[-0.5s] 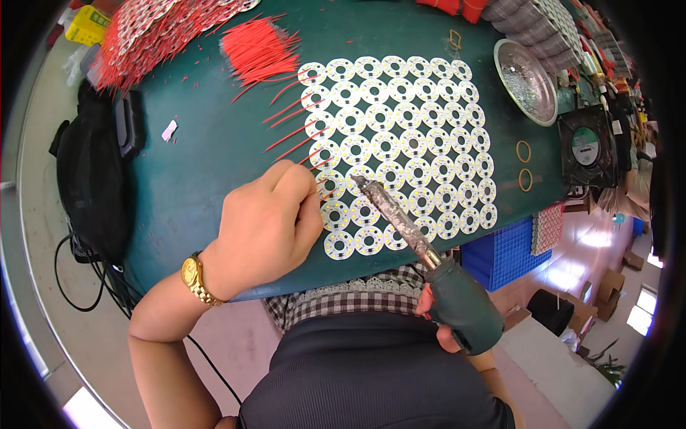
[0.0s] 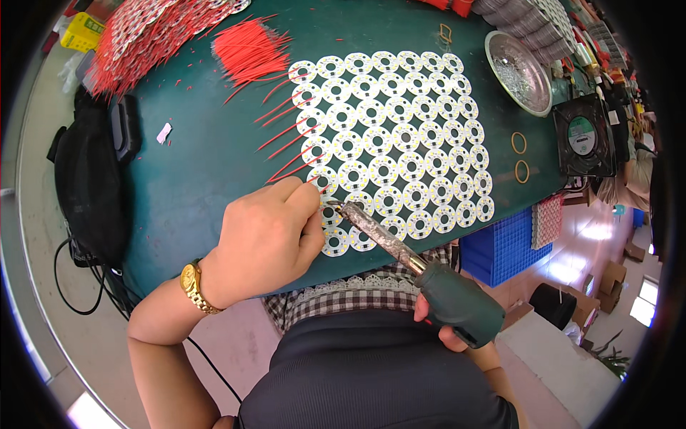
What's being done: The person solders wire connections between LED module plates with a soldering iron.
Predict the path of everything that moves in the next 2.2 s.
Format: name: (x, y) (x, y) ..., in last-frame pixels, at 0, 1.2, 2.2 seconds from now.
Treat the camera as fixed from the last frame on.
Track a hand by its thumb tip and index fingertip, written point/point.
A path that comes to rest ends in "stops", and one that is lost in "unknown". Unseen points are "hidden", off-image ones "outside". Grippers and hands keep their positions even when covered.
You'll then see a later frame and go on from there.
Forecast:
soldering iron with dark green grip: (423, 272) (461, 235) (459, 228)
left hand: (310, 215)/(304, 216) (289, 180)/(277, 188) (251, 79)/(250, 68)
right hand: (431, 335)/(423, 308) (465, 308)/(440, 252) (470, 298)/(438, 245)

